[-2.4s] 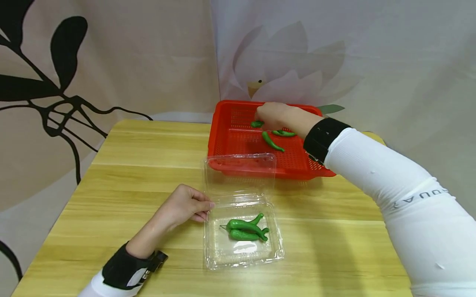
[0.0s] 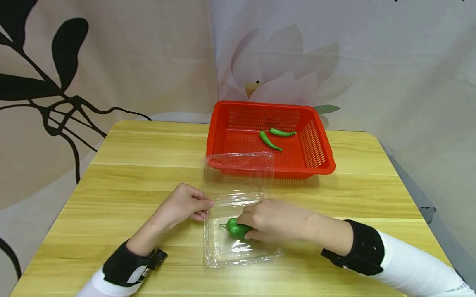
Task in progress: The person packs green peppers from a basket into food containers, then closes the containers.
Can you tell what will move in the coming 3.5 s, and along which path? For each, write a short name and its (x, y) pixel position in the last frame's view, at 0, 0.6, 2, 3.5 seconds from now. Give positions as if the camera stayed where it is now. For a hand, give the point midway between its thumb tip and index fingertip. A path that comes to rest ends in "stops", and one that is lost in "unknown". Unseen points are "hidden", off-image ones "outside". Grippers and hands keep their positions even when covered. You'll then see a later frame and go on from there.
green pepper: (244, 229) (242, 241) (242, 246) (246, 249)
right hand: (242, 234) (244, 246) (243, 249) (260, 123)

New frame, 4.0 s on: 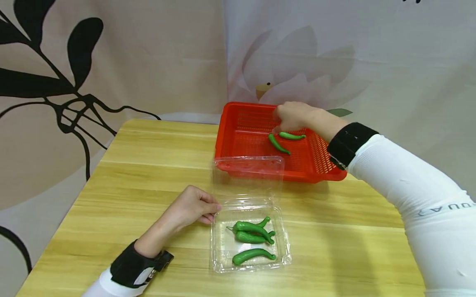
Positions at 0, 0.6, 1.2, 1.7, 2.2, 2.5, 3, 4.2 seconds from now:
green pepper: (277, 145) (279, 147) (277, 143) (279, 123) (282, 113) (283, 116) (271, 148) (246, 239)
right hand: (272, 128) (267, 143) (273, 142) (278, 124) (282, 118) (280, 123) (269, 155) (248, 242)

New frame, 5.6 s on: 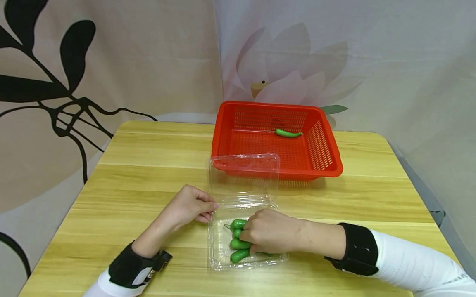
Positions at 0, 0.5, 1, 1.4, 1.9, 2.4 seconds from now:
right hand: (247, 250) (248, 249) (244, 246) (243, 208) (260, 128) (265, 114)

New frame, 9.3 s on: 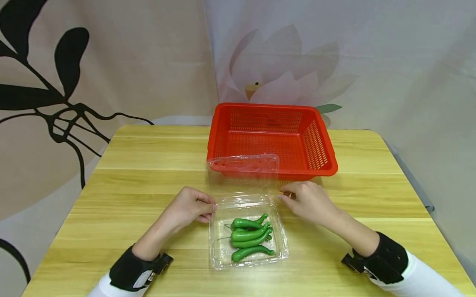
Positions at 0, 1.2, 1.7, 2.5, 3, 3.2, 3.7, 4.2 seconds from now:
clear plastic clamshell container: (246, 213) (261, 209) (264, 207) (264, 207) (264, 207) (264, 208) (265, 214) (266, 219)
left hand: (214, 208) (229, 200) (232, 198) (232, 197) (231, 195) (231, 195) (222, 193) (217, 203)
right hand: (276, 195) (288, 196) (293, 191) (296, 162) (298, 170) (299, 174) (302, 194) (303, 219)

